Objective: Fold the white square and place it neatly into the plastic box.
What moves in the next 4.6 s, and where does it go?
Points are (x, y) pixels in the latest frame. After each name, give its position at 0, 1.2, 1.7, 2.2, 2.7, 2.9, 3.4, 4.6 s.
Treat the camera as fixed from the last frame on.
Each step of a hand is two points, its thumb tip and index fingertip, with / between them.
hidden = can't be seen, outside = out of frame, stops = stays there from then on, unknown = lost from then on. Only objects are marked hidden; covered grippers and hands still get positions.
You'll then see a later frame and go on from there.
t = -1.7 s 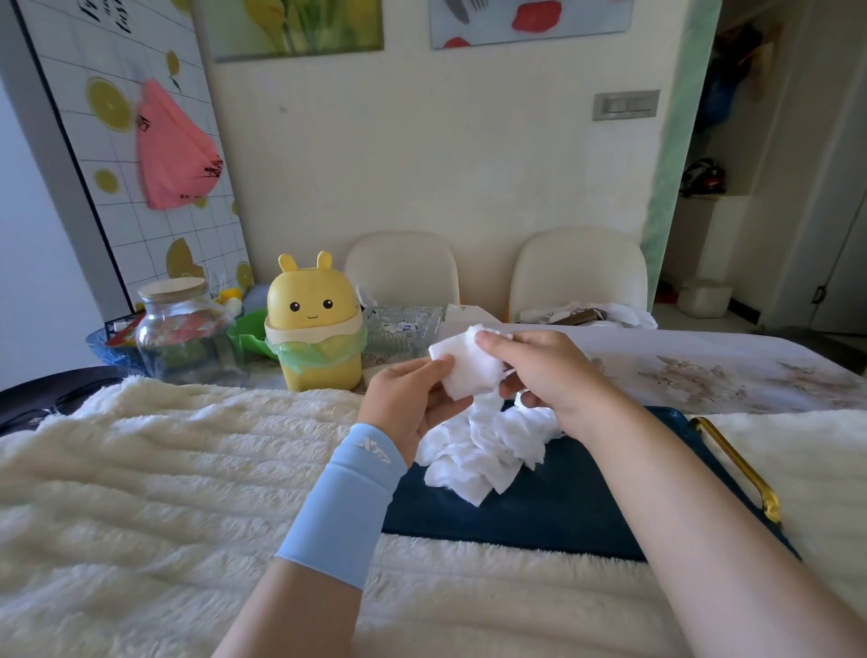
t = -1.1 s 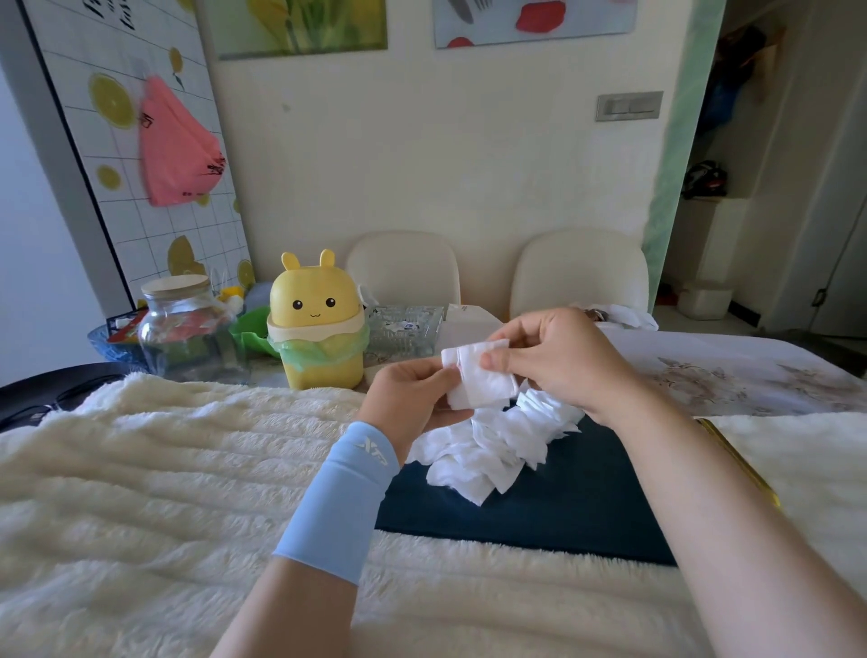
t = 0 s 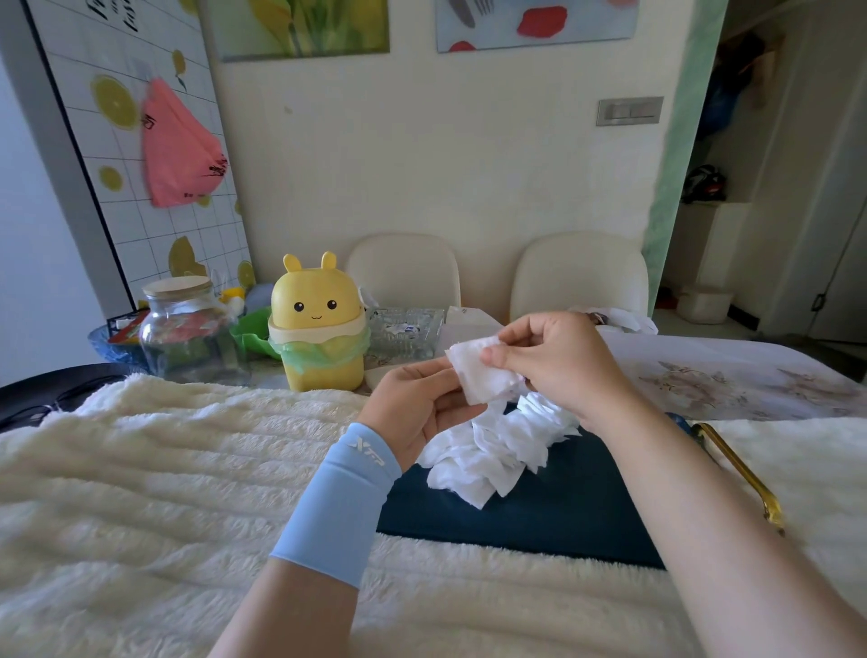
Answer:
stack of white cotton pads: (482, 370) (427, 375) (467, 368) (469, 365) (472, 365) (477, 362) (470, 367) (448, 380)
left hand: (465, 374)/(484, 369) (421, 386)/(425, 374) (461, 365)/(460, 371) (444, 363)/(454, 368) (457, 362)/(462, 370) (451, 366)/(455, 372) (450, 365)/(462, 366) (449, 380)/(445, 375)
right hand: (480, 353)/(495, 346) (524, 355)/(517, 358) (489, 373)/(482, 365) (486, 362)/(485, 354) (486, 345)/(488, 350) (505, 334)/(507, 336) (482, 348)/(488, 351) (546, 385)/(520, 387)

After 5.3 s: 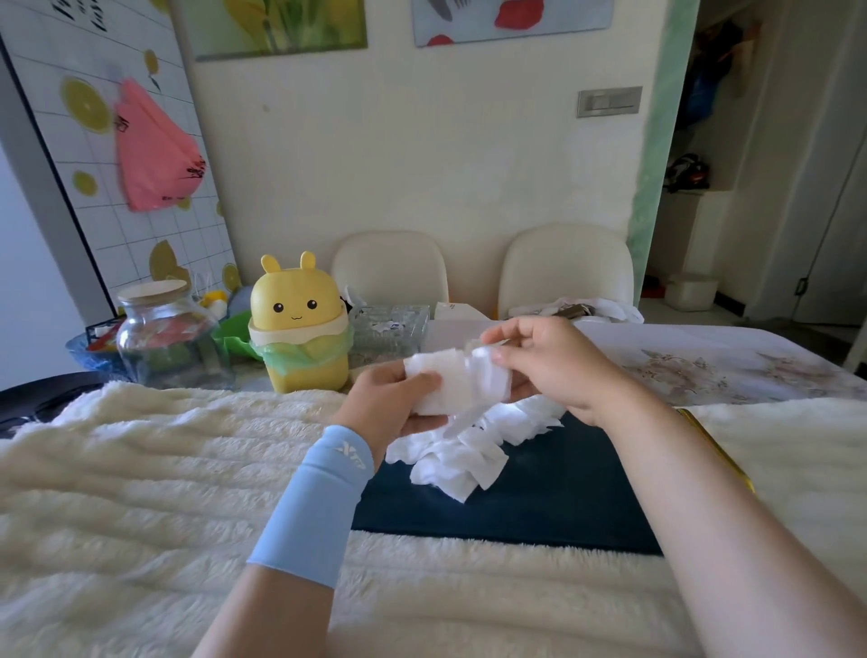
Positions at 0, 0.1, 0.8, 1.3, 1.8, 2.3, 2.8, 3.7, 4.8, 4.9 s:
stack of white cotton pads: (439, 381) (428, 387) (422, 377) (455, 382) (436, 382) (414, 370) (452, 373) (487, 369) (552, 336) (553, 340)
white cotton pad: (489, 376) (491, 364) (487, 353) (462, 381) hidden hidden hidden hidden hidden hidden
left hand: (436, 380)/(437, 376) (427, 383)/(426, 380) (418, 372)/(419, 374) (439, 362)/(450, 371) (435, 377)/(435, 385) (408, 366)/(401, 371) (432, 361)/(444, 370) (479, 372)/(478, 350) (537, 368)/(520, 365) (533, 367)/(523, 358)
right hand: (494, 354)/(483, 347) (504, 340)/(490, 333) (499, 338)/(477, 318) (465, 363)/(453, 324) (489, 376)/(458, 325) (479, 360)/(472, 356) (457, 363)/(472, 369) (488, 360)/(481, 348) (548, 335)/(562, 341) (544, 343)/(573, 342)

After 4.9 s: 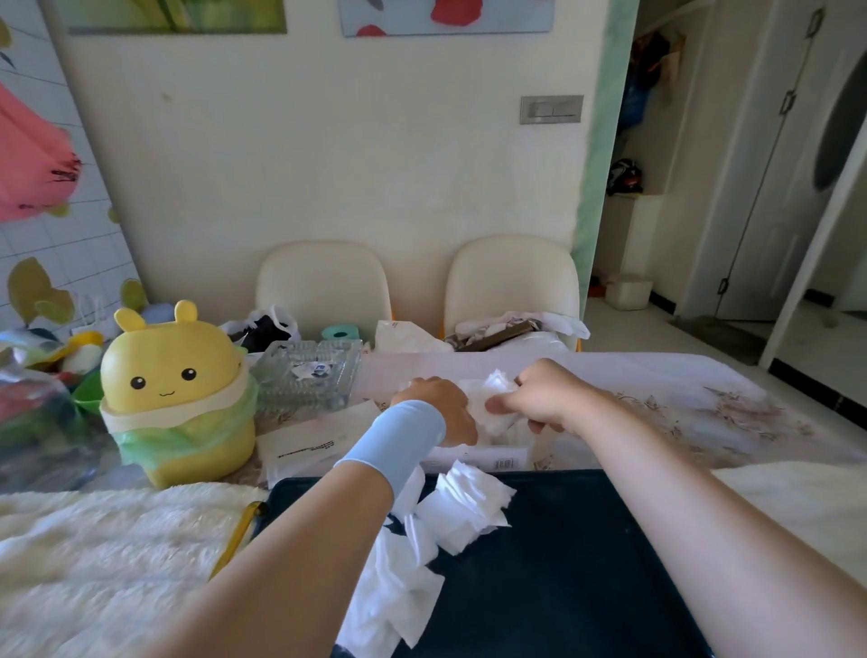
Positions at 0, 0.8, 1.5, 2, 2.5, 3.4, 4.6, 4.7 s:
stack of white cotton pads: (496, 403) (477, 423) (456, 425) (458, 429) hidden hidden hidden hidden
stack of white cotton pads: hidden hidden hidden hidden (402, 481) (423, 462) (386, 498) (384, 501)
left hand: (474, 434)/(463, 418) (459, 435)/(468, 420) (445, 421)/(439, 393) (426, 404)/(437, 405) (392, 479)/(380, 488) (381, 447)/(400, 495) (359, 507)/(373, 497) (352, 504)/(381, 487)
right hand: (486, 407)/(519, 405) (500, 421)/(496, 427) (460, 426)/(462, 401) (492, 418)/(473, 427) (415, 484)/(405, 456) (420, 458)/(427, 447) (375, 453)/(402, 392) (369, 490)/(393, 415)

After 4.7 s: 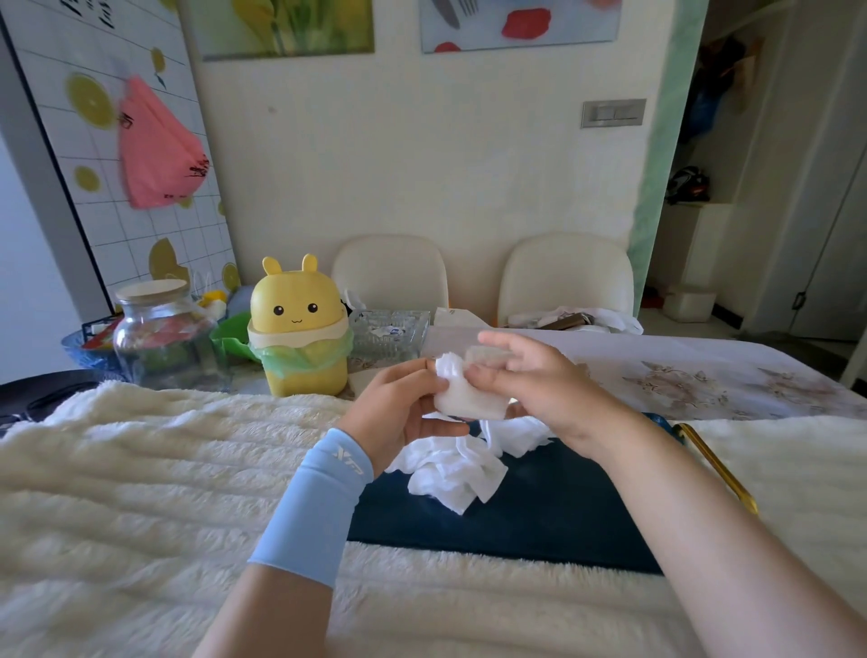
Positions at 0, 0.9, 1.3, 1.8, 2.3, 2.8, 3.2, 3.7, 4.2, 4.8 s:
stack of white cotton pads: (470, 387) (469, 383) (427, 377) (429, 383) (464, 378) (467, 381) (478, 382) (425, 383) (422, 385) (472, 392)
left hand: (449, 382)/(467, 378) (461, 380)/(467, 374) (423, 383)/(422, 369) (417, 377)/(422, 376) (467, 388)/(454, 367) (447, 378)/(461, 381) (482, 392)/(484, 379) (425, 389)/(420, 375) (413, 375)/(414, 376) (455, 386)/(465, 389)
right hand: (463, 370)/(476, 333) (472, 361)/(471, 367) (472, 433)/(518, 445) (496, 373)/(490, 370) (481, 363)/(478, 370) (469, 361)/(473, 357) (472, 359)/(483, 352) (490, 403)/(472, 394) (509, 399)/(501, 404) (489, 377)/(470, 357)

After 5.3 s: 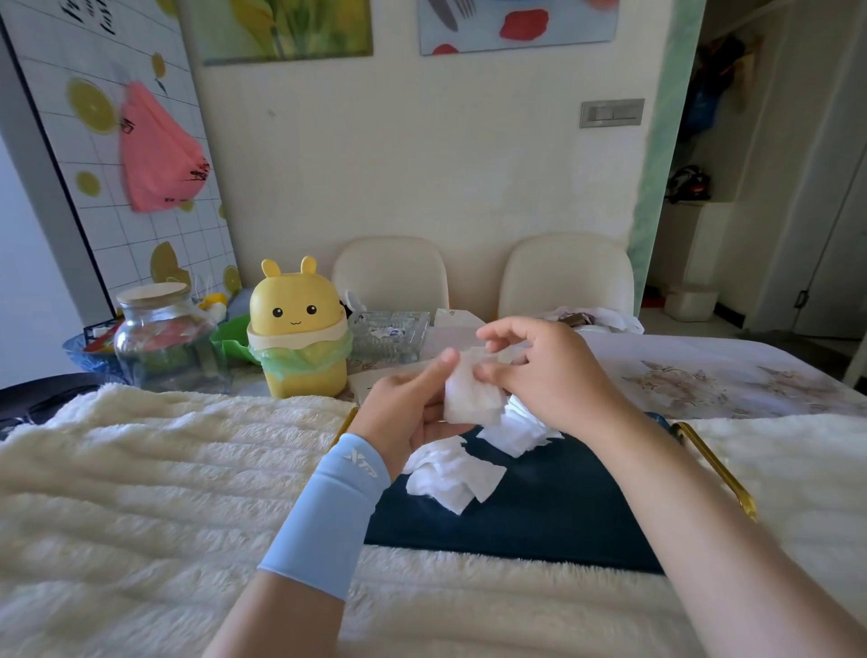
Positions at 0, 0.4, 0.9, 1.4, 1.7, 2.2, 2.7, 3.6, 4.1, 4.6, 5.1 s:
stack of white cotton pads: (473, 388) (402, 374) (389, 375) (457, 383) (463, 384) (487, 385) (558, 323) (555, 368) (546, 370) (533, 374) (529, 367)
left hand: (459, 358)/(477, 377) (400, 374)/(400, 369) (381, 366)/(382, 367) (442, 378)/(457, 378) (441, 375)/(458, 378) (481, 399)/(476, 365) (545, 328)/(529, 294) (546, 380)/(529, 377) (545, 375)/(542, 379) (529, 388)/(531, 361) (511, 371)/(512, 361)
right hand: (475, 365)/(478, 333) (487, 388)/(454, 368) (463, 385)/(444, 385) (455, 374)/(454, 346) (457, 376)/(465, 344) (486, 390)/(477, 375) (562, 315)/(561, 318) (550, 381)/(573, 374) (564, 380)/(572, 368) (555, 373)/(553, 376) (541, 358)/(547, 347)

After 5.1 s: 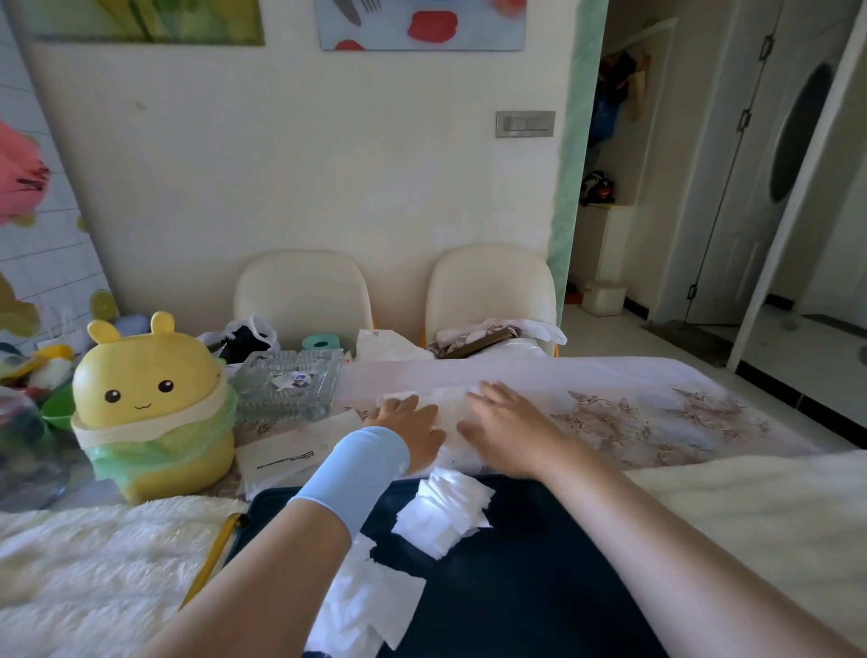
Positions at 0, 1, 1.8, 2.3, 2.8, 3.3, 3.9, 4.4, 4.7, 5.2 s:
stack of white cotton pads: hidden hidden (395, 480) (370, 467) (387, 472) (335, 465) (324, 467) (375, 484) (379, 477) (388, 489)
white cotton pad: hidden hidden hidden (376, 536) (376, 536) (378, 525) (381, 512) (383, 495) hidden hidden
left hand: (432, 433)/(434, 415) (385, 551)/(368, 502) (350, 474)/(361, 451) (376, 475)/(357, 456) (369, 468)/(376, 462) (332, 465)/(331, 460) (318, 469)/(310, 461) (386, 489)/(380, 479) (351, 464)/(362, 464) (358, 478)/(379, 477)
right hand: (464, 418)/(472, 398) (417, 488)/(413, 467) (399, 493)/(391, 470) (387, 456)/(384, 470) (394, 458)/(389, 460) (404, 478)/(388, 473) (390, 463)/(381, 479) (382, 464)/(388, 443) (397, 484)/(392, 450) (391, 490)/(390, 462)

